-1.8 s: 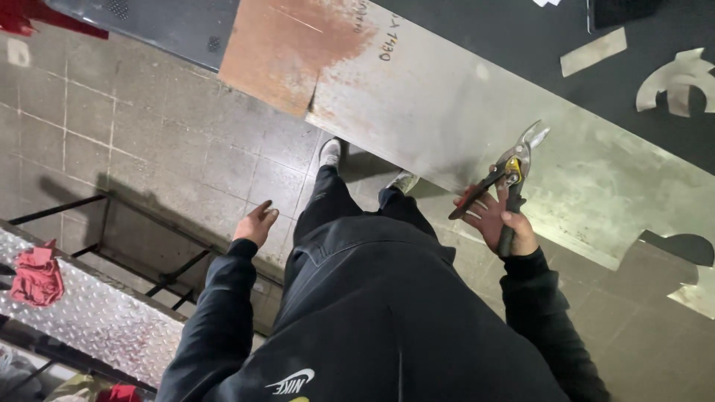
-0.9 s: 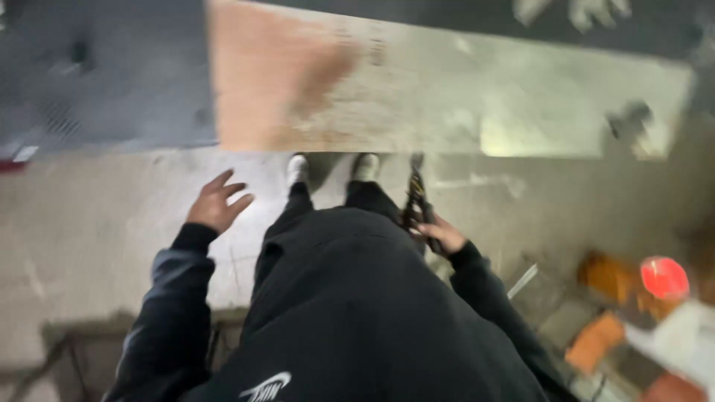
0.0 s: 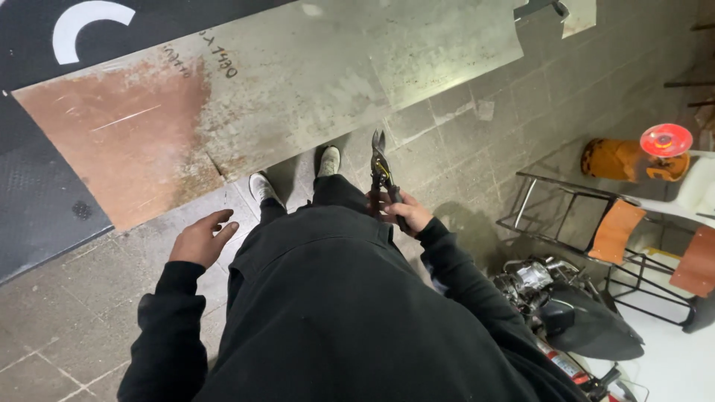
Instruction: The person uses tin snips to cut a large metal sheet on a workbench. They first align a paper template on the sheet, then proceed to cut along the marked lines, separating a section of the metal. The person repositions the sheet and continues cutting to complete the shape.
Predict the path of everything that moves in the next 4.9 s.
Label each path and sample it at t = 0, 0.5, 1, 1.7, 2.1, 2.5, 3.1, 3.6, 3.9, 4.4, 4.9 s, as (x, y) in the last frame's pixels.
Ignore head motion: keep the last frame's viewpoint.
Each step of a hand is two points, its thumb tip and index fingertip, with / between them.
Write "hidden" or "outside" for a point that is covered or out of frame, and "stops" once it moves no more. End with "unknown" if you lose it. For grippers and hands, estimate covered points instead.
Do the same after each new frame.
tin snips with black handles: (382, 179) (392, 161) (380, 170) (384, 185) (384, 190) (345, 166) (333, 152) (332, 152) (329, 151) (330, 150) (326, 146)
left hand: (236, 226)/(229, 212) (234, 237)/(227, 224) (245, 228)/(238, 215) (265, 199)/(263, 189) (310, 189)/(312, 178) (349, 169)/(337, 157) (342, 153)/(331, 146) (340, 152)/(329, 146) (337, 150)/(327, 145) (342, 161)/(327, 150) (343, 156)/(343, 157)
right hand: (390, 209)/(376, 189) (399, 194)/(384, 171) (388, 197)/(377, 176) (386, 217)/(382, 189) (388, 219)/(389, 192) (362, 201)/(358, 183) (349, 185)/(344, 174) (351, 185)/(345, 176) (349, 183)/(344, 173) (348, 183)/(345, 162) (339, 179)/(334, 158)

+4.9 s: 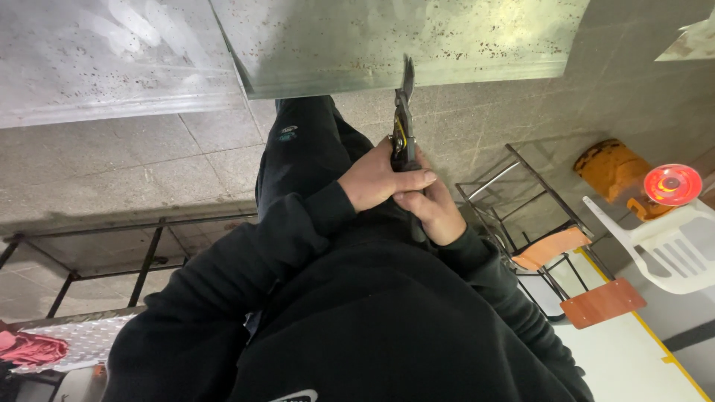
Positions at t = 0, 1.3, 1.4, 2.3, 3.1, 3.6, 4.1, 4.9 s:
left hand: (428, 178)/(416, 157) (423, 171)/(411, 163) (406, 138)/(399, 139) (377, 67)/(384, 88) (377, 65)/(384, 90) (377, 66)/(383, 87) (384, 94)/(381, 109) (368, 54)/(381, 13)
right hand: (402, 197)/(402, 147) (401, 197)/(414, 144) (399, 197)/(410, 146) (387, 180)/(390, 160) (386, 179)/(388, 165) (389, 176)/(389, 160) (389, 173)/(392, 159) (395, 178)/(389, 161)

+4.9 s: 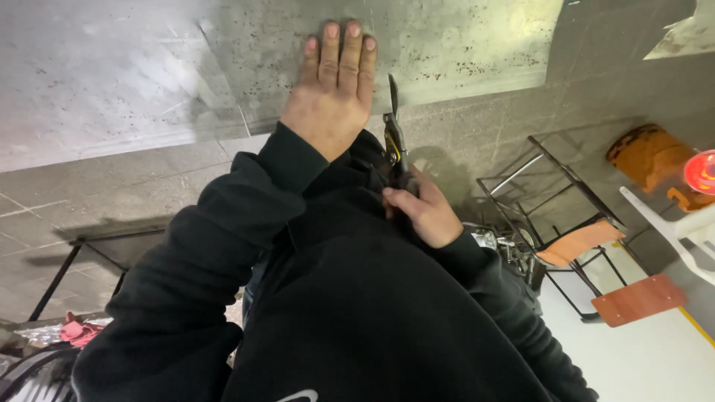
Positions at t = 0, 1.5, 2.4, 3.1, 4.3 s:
tin snips with black handles: (394, 150) (399, 140) (397, 134) (398, 131) (399, 123)
right hand: (389, 192)/(384, 175) (391, 178)/(396, 161) (388, 169)/(398, 148) (386, 165)/(390, 149) (386, 156)/(394, 139)

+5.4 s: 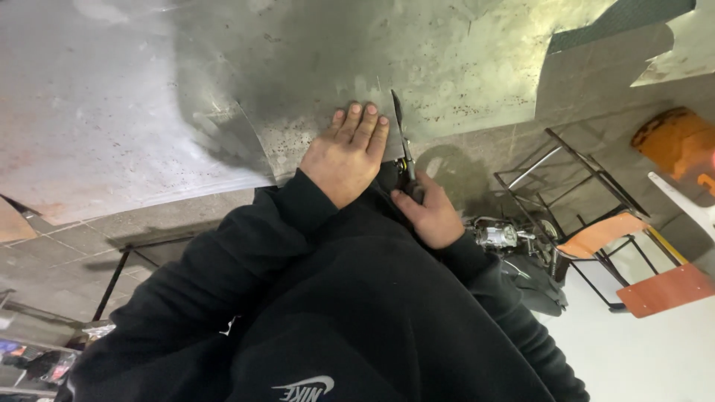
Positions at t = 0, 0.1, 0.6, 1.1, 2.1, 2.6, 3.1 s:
right hand: (395, 196)/(406, 175) (396, 197)/(409, 175) (394, 193)/(403, 173) (395, 195)/(398, 175) (392, 189)/(397, 170) (391, 184)/(395, 167) (390, 184)/(391, 167)

